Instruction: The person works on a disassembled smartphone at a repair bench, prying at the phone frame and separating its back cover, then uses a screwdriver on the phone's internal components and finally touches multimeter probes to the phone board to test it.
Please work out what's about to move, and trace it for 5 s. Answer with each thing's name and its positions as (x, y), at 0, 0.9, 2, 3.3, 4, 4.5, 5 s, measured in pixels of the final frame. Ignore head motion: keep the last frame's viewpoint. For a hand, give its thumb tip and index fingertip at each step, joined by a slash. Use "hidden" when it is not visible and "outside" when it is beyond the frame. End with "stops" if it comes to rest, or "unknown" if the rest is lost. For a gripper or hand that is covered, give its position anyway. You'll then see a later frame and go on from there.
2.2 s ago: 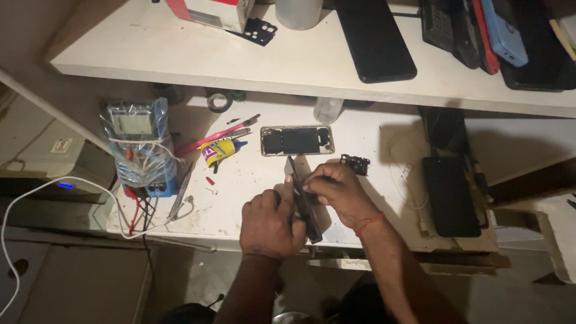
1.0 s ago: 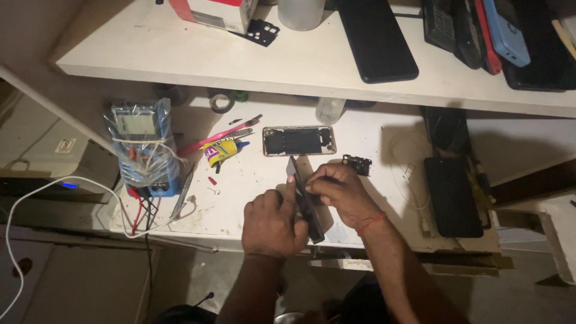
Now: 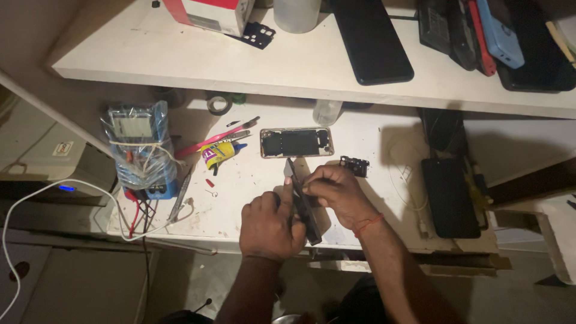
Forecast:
left hand: (298, 222)/(287, 180) (298, 223)/(289, 180) (298, 221)/(290, 180) (298, 222)/(289, 182) (297, 222)/(289, 182) (297, 223)/(289, 181) (298, 224)/(283, 192)

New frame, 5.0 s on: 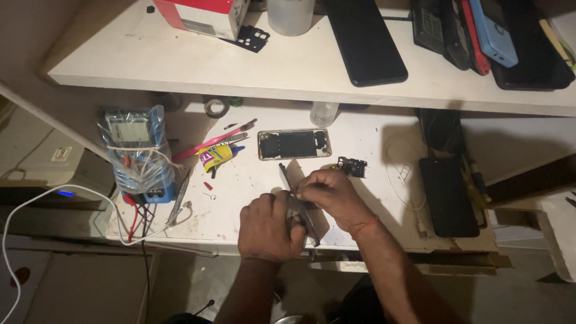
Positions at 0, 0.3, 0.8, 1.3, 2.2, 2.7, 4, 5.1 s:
left hand: (298, 226)/(282, 193) (297, 224)/(287, 191) (297, 223)/(288, 184) (303, 219)/(292, 179) (304, 216)/(292, 181) (304, 217)/(292, 181) (303, 216)/(291, 183) (304, 217)/(291, 185)

